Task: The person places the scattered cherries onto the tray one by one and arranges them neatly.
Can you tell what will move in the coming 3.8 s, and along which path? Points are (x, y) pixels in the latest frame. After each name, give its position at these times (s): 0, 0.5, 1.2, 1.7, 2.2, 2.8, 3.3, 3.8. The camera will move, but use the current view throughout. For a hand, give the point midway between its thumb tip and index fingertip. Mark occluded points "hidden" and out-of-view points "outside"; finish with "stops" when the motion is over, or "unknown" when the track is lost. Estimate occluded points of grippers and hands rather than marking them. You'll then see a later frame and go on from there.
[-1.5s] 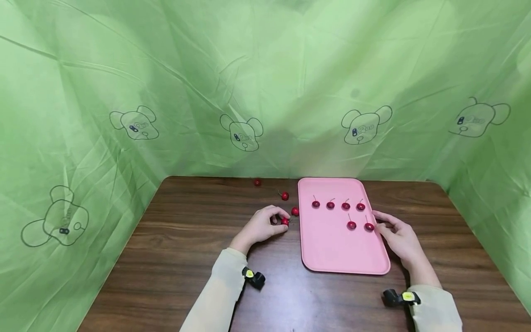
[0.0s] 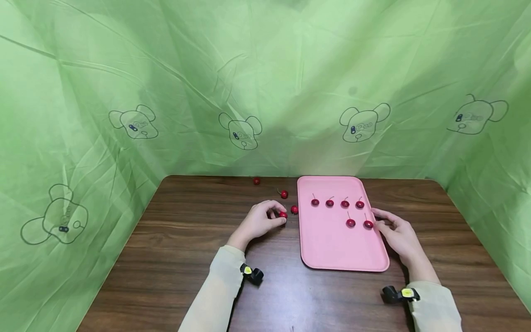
red cherry: (283, 215) (292, 209) (326, 211) (331, 218) (333, 222) stops
left hand: (285, 218) (293, 212) (327, 212) (333, 220) (336, 225) stops

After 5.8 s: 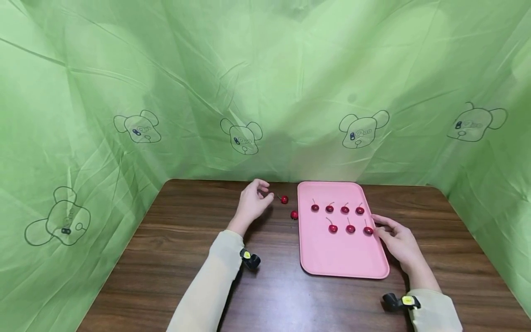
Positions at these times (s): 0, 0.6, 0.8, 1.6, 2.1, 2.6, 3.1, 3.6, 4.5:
red cherry: (257, 185) (257, 185) (257, 185) (255, 186) (257, 186) (257, 187) (259, 186) (269, 188) (309, 214)
left hand: (269, 191) (254, 186) (254, 187) (257, 185) (258, 186) (257, 188) (257, 188) (268, 190) (309, 216)

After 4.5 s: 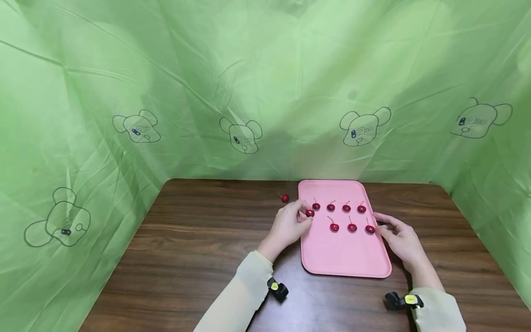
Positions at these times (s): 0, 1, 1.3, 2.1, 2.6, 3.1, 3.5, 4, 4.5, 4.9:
red cherry: (309, 213) (318, 226) stops
left hand: (310, 215) (319, 229) (319, 228) (317, 224) (294, 207) (281, 201) (279, 198) (283, 201) (287, 201) (288, 203)

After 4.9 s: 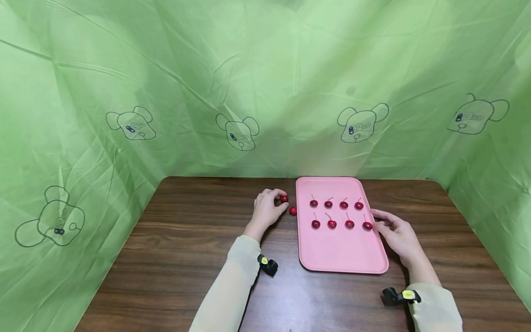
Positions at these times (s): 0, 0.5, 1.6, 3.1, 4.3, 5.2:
red cherry: (284, 198) (283, 199) (280, 194) (329, 207) (372, 244) (373, 247)
left hand: (285, 201) (284, 201) (280, 195) (331, 209) (373, 247) (376, 250)

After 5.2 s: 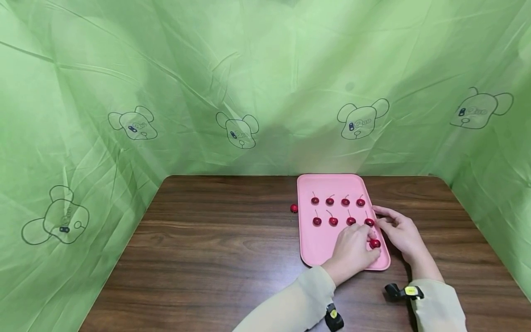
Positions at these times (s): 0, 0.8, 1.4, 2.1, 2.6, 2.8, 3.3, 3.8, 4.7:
red cherry: (294, 208) (294, 208) hidden hidden (288, 206) (282, 203) stops
left hand: (377, 247) (368, 234) (324, 207) (295, 209) (287, 206) (278, 203) stops

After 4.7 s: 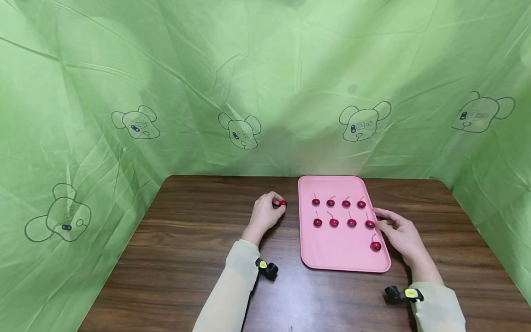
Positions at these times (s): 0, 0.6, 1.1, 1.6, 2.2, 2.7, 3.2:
red cherry: (282, 203) (305, 200) (342, 224) (351, 232) (357, 242) stops
left hand: (282, 204) (306, 202) (342, 228) (352, 236) (357, 246) stops

